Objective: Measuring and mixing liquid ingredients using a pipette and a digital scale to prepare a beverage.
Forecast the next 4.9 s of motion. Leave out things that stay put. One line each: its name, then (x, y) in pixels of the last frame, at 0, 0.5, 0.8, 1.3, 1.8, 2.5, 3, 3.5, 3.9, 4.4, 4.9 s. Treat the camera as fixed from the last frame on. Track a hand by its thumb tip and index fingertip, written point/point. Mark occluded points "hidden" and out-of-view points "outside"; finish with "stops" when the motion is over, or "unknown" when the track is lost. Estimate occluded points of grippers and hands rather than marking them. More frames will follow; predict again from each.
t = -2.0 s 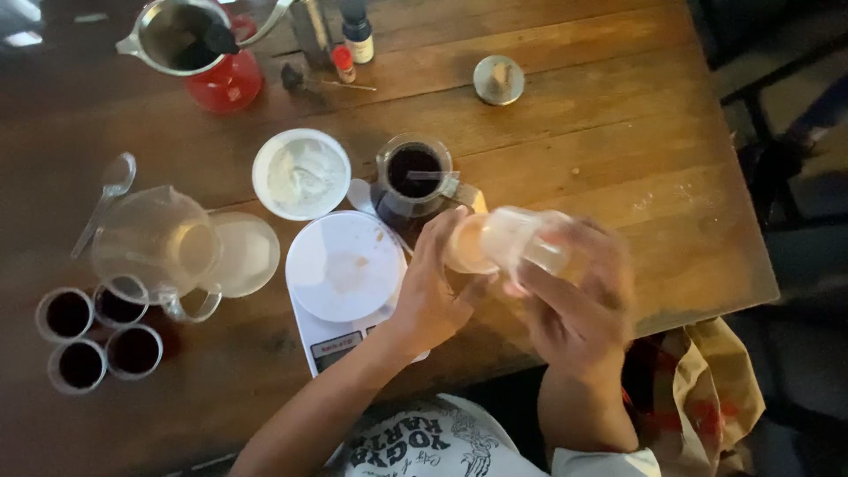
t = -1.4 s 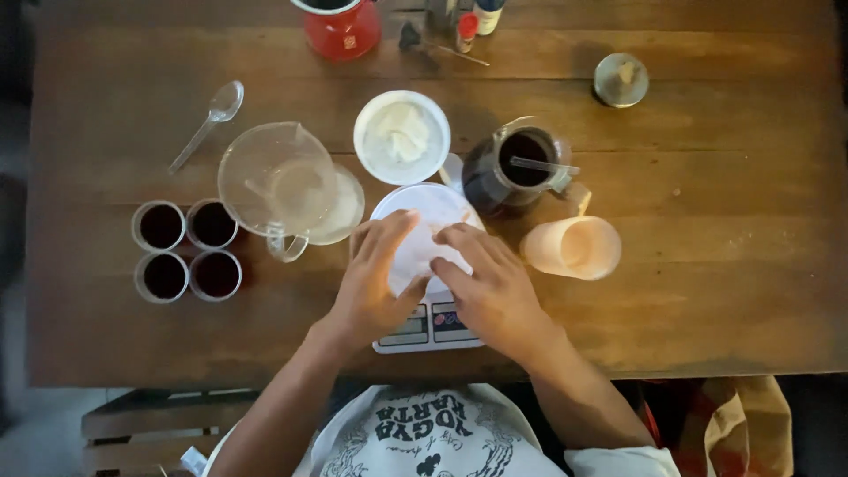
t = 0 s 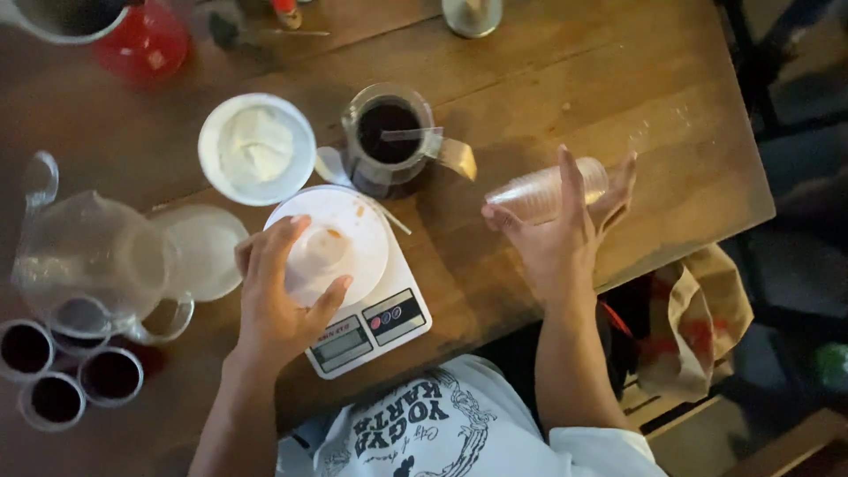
stack of plastic cups: (547, 192) (570, 162) (547, 161) (470, 204) stops
clear plastic measuring jug: (95, 262) (95, 262) (95, 262) (95, 262) (95, 262) (95, 262) (95, 262) (95, 262) (95, 262) (106, 275) (116, 270)
clear plastic spoon: (403, 134) (403, 134) (403, 134) (403, 134) (403, 136) (431, 157) (465, 149) (469, 126) (215, 222) (127, 266) (125, 255)
left hand: (348, 279)/(302, 220) (353, 284)/(308, 228) (349, 284)/(305, 232) (334, 286)/(283, 249) (327, 297)/(281, 261) (332, 293)/(284, 257) (303, 303)/(254, 276) (291, 351)/(248, 313) (219, 452)/(140, 431) (174, 348)/(99, 337) (183, 339)/(121, 323)
right hand: (482, 210)/(565, 152) (502, 189)/(533, 166) (519, 194)/(524, 179) (464, 208)/(475, 195) (441, 145)/(419, 127) (457, 175)/(471, 161) (555, 139)/(545, 137) (544, 141)/(561, 131) (249, 218)/(259, 211) (84, 278)/(74, 288) (97, 244)/(78, 269)

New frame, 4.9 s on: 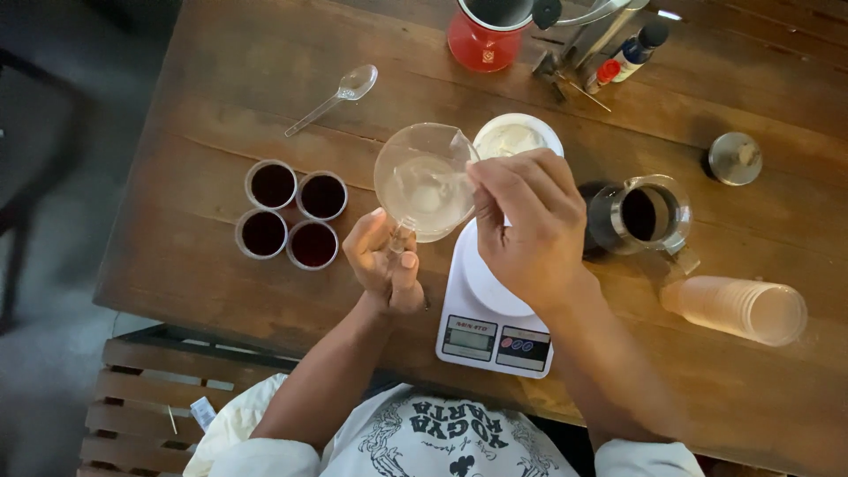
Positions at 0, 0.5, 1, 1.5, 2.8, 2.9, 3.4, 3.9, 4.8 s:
clear plastic measuring jug: (425, 182) (427, 179) (432, 180) (427, 181) (425, 181) (427, 181) (435, 181) (449, 195) (443, 192)
clear plastic spoon: (450, 178) (494, 182) (680, 199) (658, 212) stops
clear plastic spoon: hidden hidden hidden hidden (437, 179) (439, 182) (469, 190) (496, 202) (575, 216)
left hand: (411, 256)/(379, 216) (409, 255)/(377, 215) (401, 247)/(371, 221) (405, 246)/(368, 218) (398, 246)/(382, 220) (415, 243)/(405, 232) (451, 231)/(416, 241) (453, 231)/(424, 261) (454, 230)/(420, 255)
right hand: (486, 168)/(466, 176) (550, 193)/(538, 204) (805, 231)/(827, 227) (718, 209)/(728, 196) (463, 159)/(443, 134) (463, 170)/(450, 153) (490, 176)/(477, 182) (556, 192)/(564, 193) (665, 230)/(670, 229)

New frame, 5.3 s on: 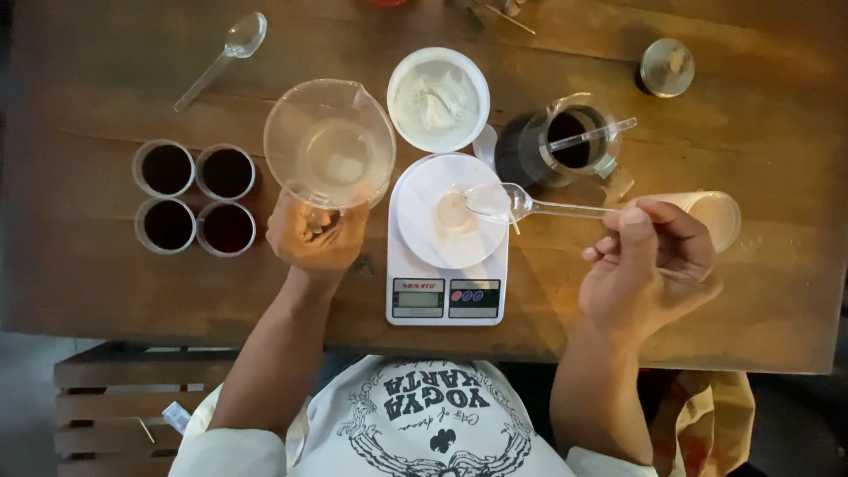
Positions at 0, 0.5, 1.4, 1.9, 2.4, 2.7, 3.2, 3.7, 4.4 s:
clear plastic measuring jug: (330, 144) (327, 147) (341, 154) (355, 159) (354, 156) (355, 158) (352, 155) (342, 155) (341, 161)
clear plastic spoon: (556, 208) (539, 228) (424, 167) (376, 171) (416, 154) (430, 151) (466, 162) (546, 204) (518, 242)
left hand: (359, 183)/(326, 222) (357, 184)/(332, 211) (375, 189)/(330, 237) (376, 204)/(335, 240) (382, 200)/(347, 227) (377, 192)/(343, 232) (382, 197)/(338, 239) (369, 192)/(331, 241) (374, 196)/(327, 243)
right hand: (635, 214)/(637, 211) (593, 246)/(617, 241) (513, 213)/(483, 200) (393, 172)/(391, 167) (491, 139)/(500, 135) (515, 139)/(519, 136) (560, 149)/(566, 145) (630, 208)/(635, 207) (570, 280)/(554, 291)

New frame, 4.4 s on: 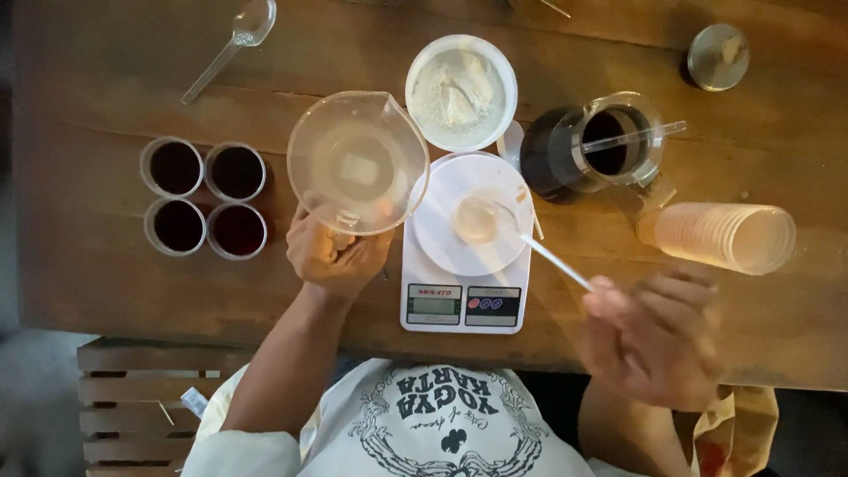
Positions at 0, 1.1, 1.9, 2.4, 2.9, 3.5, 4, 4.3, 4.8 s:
clear plastic measuring jug: (358, 163) (384, 175) (381, 170) (376, 165) (359, 159) (360, 159) (363, 159) (377, 164) (385, 174)
clear plastic spoon: (547, 254) (415, 198) (452, 179) (486, 188) (583, 225) (568, 242) (604, 245) (574, 231) (407, 190)
left hand: (392, 200)/(341, 251) (402, 222)/(355, 255) (405, 210)/(360, 254) (396, 215)/(361, 238) (385, 202)/(359, 237) (389, 198)/(354, 251) (392, 201)/(349, 251) (395, 205)/(350, 254) (404, 218)/(365, 245)
right hand: (604, 299)/(584, 311) (457, 205)/(439, 220) (541, 174)/(550, 168) (585, 184)/(598, 174) (679, 232)/(690, 230) (634, 258)/(636, 272) (695, 273)/(699, 278) (679, 253)/(656, 270) (437, 191)/(431, 202)

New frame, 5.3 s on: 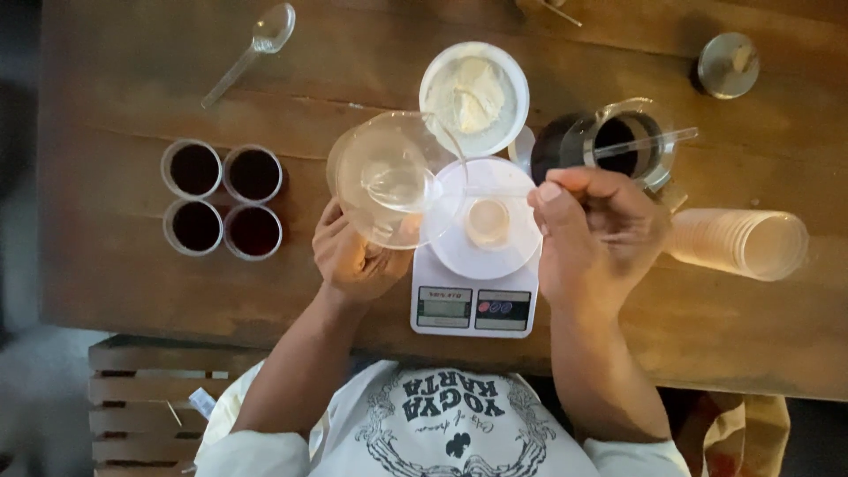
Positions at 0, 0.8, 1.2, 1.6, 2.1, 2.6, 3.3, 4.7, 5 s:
clear plastic measuring jug: (398, 179) (393, 174) (390, 172) (383, 170) (385, 170) (386, 170) (399, 176) (389, 167) (376, 164)
clear plastic spoon: (464, 192) (502, 201) (563, 219) (597, 236) (581, 254) (579, 260) (519, 230) (538, 195) (606, 222)
left hand: (411, 228)/(380, 242) (410, 214)/(373, 250) (408, 216)/(366, 251) (409, 216)/(372, 236) (407, 208)/(360, 256) (409, 208)/(364, 255) (415, 221)/(371, 254) (407, 220)/(368, 244) (404, 204)/(357, 256)
right hand: (547, 186)/(554, 177) (605, 208)/(615, 199) (662, 228)/(687, 227) (673, 254)/(702, 250) (642, 281)/(651, 286) (633, 290)/(644, 303) (610, 297)/(604, 321) (633, 197)/(656, 198) (705, 236)/(721, 243)

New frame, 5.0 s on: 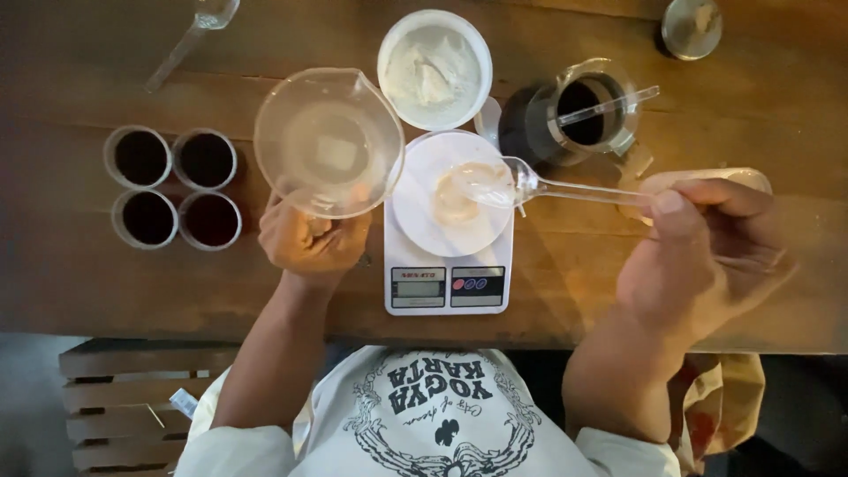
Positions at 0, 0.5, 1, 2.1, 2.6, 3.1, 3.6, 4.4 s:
clear plastic measuring jug: (330, 143) (322, 140) (321, 140) (327, 141) (306, 125) (306, 103) stops
clear plastic spoon: (570, 191) (579, 203) (583, 207) (412, 162) (334, 158) hidden hidden hidden
left hand: (365, 185)/(319, 243) (357, 184)/(317, 238) (353, 185)/(321, 230) (352, 181)/(314, 242) (347, 177)/(323, 186) (336, 169)/(302, 203) (421, 284)/(384, 287) (474, 241)/(482, 207)
right hand: (666, 197)/(682, 204) (655, 215)/(683, 215) (661, 219)/(686, 225) (526, 175)/(507, 189) (383, 195)/(346, 180) (646, 91)/(673, 50) (641, 97)/(652, 85) (581, 127)/(587, 114)

